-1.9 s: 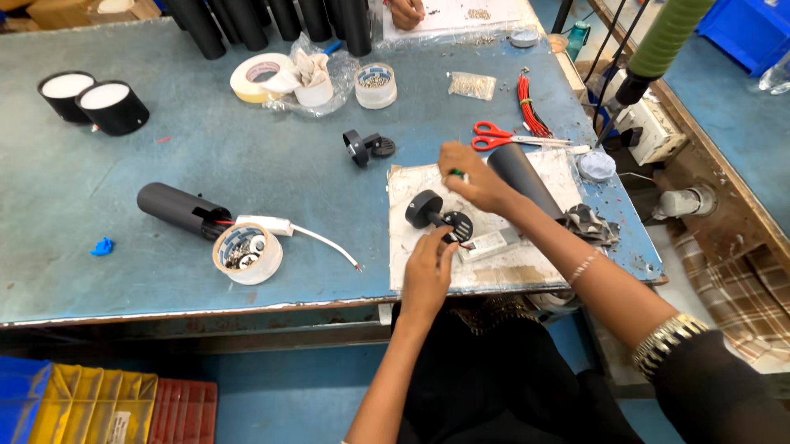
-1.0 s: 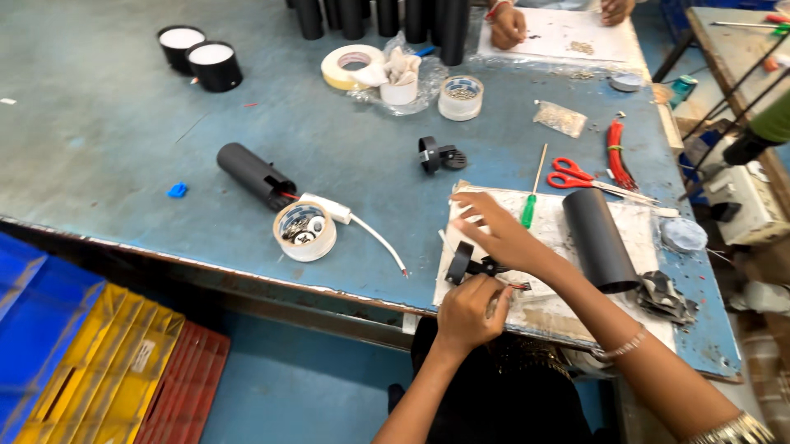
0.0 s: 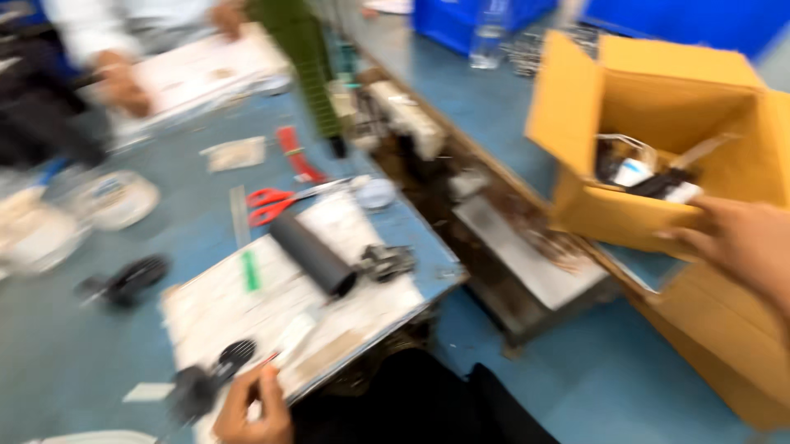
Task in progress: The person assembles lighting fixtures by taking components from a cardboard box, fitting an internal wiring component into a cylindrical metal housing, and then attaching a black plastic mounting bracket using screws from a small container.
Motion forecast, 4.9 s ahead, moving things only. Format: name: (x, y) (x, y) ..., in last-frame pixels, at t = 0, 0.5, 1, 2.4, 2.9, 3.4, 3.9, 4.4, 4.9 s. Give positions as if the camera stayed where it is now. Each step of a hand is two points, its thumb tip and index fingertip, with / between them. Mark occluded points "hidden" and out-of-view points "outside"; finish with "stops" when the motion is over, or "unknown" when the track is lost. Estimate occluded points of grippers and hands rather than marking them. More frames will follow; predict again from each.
open cardboard box: (667, 154) (668, 161) (685, 163) (672, 155) (669, 155) (680, 156) (678, 152) (676, 157) (695, 157)
bunch of black cables: (648, 179) (648, 179) (648, 179) (648, 179) (648, 179) (648, 179) (626, 142) (623, 154) (635, 170)
crumpled white tissue: hidden (586, 149) (586, 149) (571, 177) (596, 187) (588, 196) hidden hidden hidden
small grey plastic cover: hidden hidden hidden hidden hidden (660, 146) (603, 190) (634, 119) (697, 187)
left hand: (270, 373)/(270, 372) (549, 291)/(549, 283) (592, 249)/(611, 226) (595, 250)/(614, 231) (594, 251)/(615, 230) (595, 250)/(620, 229) (589, 250)/(609, 231) (590, 246)/(611, 229) (596, 241)/(615, 222)
right hand: (644, 232)/(661, 205) (640, 257)/(639, 240) (647, 266)/(657, 242) (580, 218)/(561, 209) (576, 224)/(578, 219) (648, 163)/(650, 165) (594, 196)/(596, 181) (631, 126)/(631, 116) (712, 206)/(684, 194)

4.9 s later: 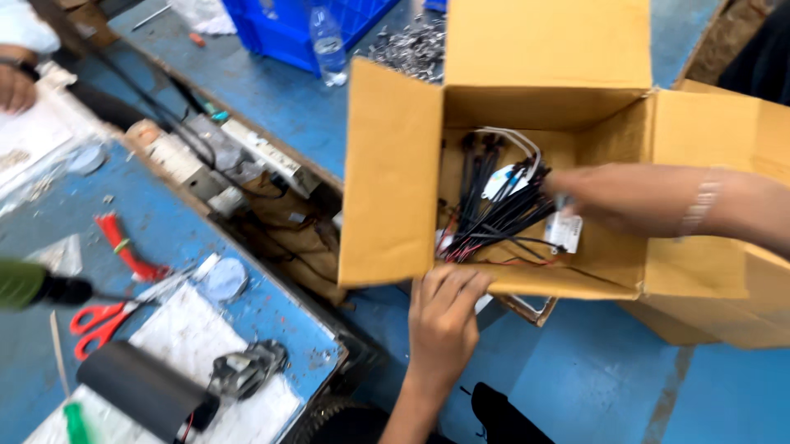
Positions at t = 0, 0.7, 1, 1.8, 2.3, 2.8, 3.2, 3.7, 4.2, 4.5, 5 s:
black plastic mounting bracket: hidden (242, 379) (242, 379) (242, 379) (242, 379) (242, 379) (242, 379) (242, 379) (242, 379) (242, 379) (237, 403)
small grey plastic cover: (563, 200) hidden hidden outside hidden hidden hidden outside outside outside outside
left hand: (473, 295)/(485, 274) outside outside outside outside outside outside outside outside outside outside
right hand: (579, 221)/(554, 207) (501, 350)/(486, 327) (171, 383)/(152, 365) outside (371, 360)/(367, 365) (368, 373)/(362, 376) (368, 376)/(366, 378) outside outside outside outside

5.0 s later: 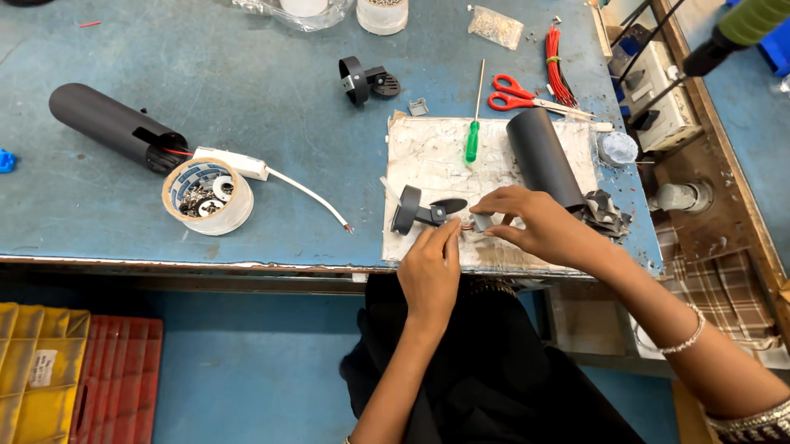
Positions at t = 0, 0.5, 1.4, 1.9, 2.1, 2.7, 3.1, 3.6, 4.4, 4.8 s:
white LED driver with wires: (497, 222) hidden hidden hidden hidden (493, 220) (490, 227) hidden hidden (483, 237)
left hand: (456, 229)/(455, 219) (455, 229)/(454, 222) (455, 225)/(453, 214) (452, 227)/(451, 214) (455, 233)/(455, 212) (431, 221)/(434, 194) (432, 223)/(435, 195) (432, 222)/(434, 197) (481, 252)/(474, 223) (482, 252)/(467, 232)

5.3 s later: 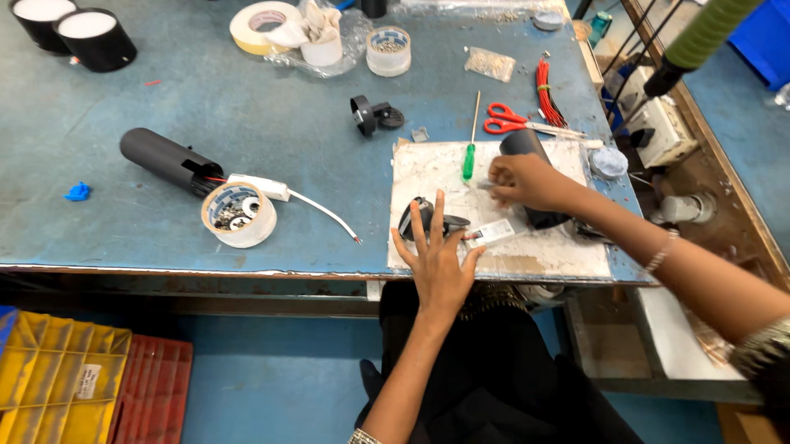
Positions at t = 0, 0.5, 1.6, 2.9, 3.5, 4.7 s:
small grey plastic cover: (486, 185) (447, 199) stops
left hand: (483, 252)/(465, 238) (438, 231)/(422, 201) (422, 221)/(411, 201) (425, 223)/(415, 207) (458, 237)/(457, 230) (453, 241)/(464, 235)
right hand: (492, 192)/(495, 184) (489, 209)/(488, 205) (456, 234)/(470, 232) (459, 237)/(463, 233) (480, 251)/(468, 223) (437, 144)/(436, 139)

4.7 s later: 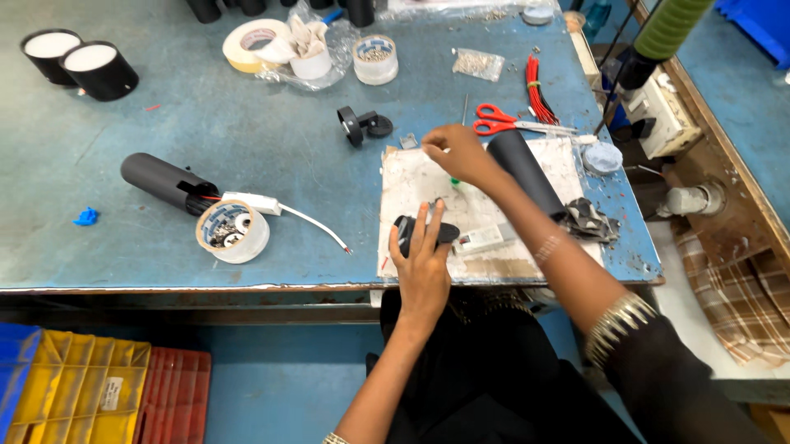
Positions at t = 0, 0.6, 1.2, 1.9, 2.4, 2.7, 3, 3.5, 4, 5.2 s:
small grey plastic cover: (409, 141) (459, 169) (484, 288) (460, 242) (457, 240) (458, 239) (459, 239) (457, 241) (462, 244) hidden
left hand: (441, 249)/(453, 242) (446, 248)/(451, 244) (477, 286)/(483, 280) (443, 249)/(443, 234) (445, 251)/(446, 236) (445, 251)/(447, 236) (444, 250)/(446, 235) (445, 250)/(445, 240) (436, 261)/(436, 245) (454, 245)/(449, 245)
right hand: (425, 150)/(425, 145) (466, 168)/(459, 159) (496, 299)/(491, 280) (464, 258)/(458, 230) (463, 254)/(458, 230) (466, 254)/(462, 230) (469, 253)/(462, 230) (470, 259)/(466, 233) (468, 262)/(466, 235) (463, 250)/(456, 232)

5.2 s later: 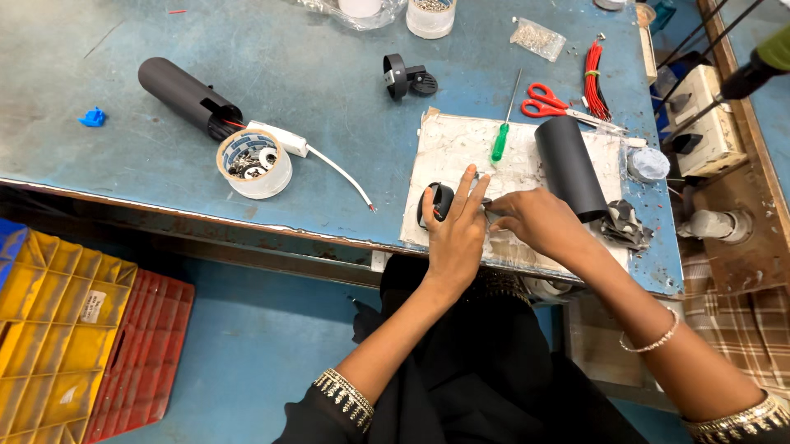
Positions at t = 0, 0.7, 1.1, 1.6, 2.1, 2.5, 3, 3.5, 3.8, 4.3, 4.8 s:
white LED driver with wires: (500, 221) (506, 221) (504, 223) (508, 225) (506, 224) (512, 229) (512, 228) (512, 228) (511, 228) (514, 232) (512, 236)
left hand: (486, 223)/(480, 222) (483, 235)/(477, 234) (492, 231)/(481, 233) (484, 238)/(483, 240) (483, 235)/(483, 233) (478, 229)/(474, 236) (489, 233)/(486, 238) (487, 233)/(486, 237) (484, 234)/(483, 238) (502, 241)/(493, 231) (488, 248)/(494, 240)
right hand: (494, 230)/(489, 210) (497, 236)/(495, 213) (494, 243)/(499, 215) (499, 240)/(495, 218) (499, 235)/(491, 214) (501, 245)/(494, 221) (500, 250)/(499, 221) (499, 248)/(498, 222) (498, 245)/(498, 221) (511, 242)/(501, 219) (509, 244)/(501, 225)

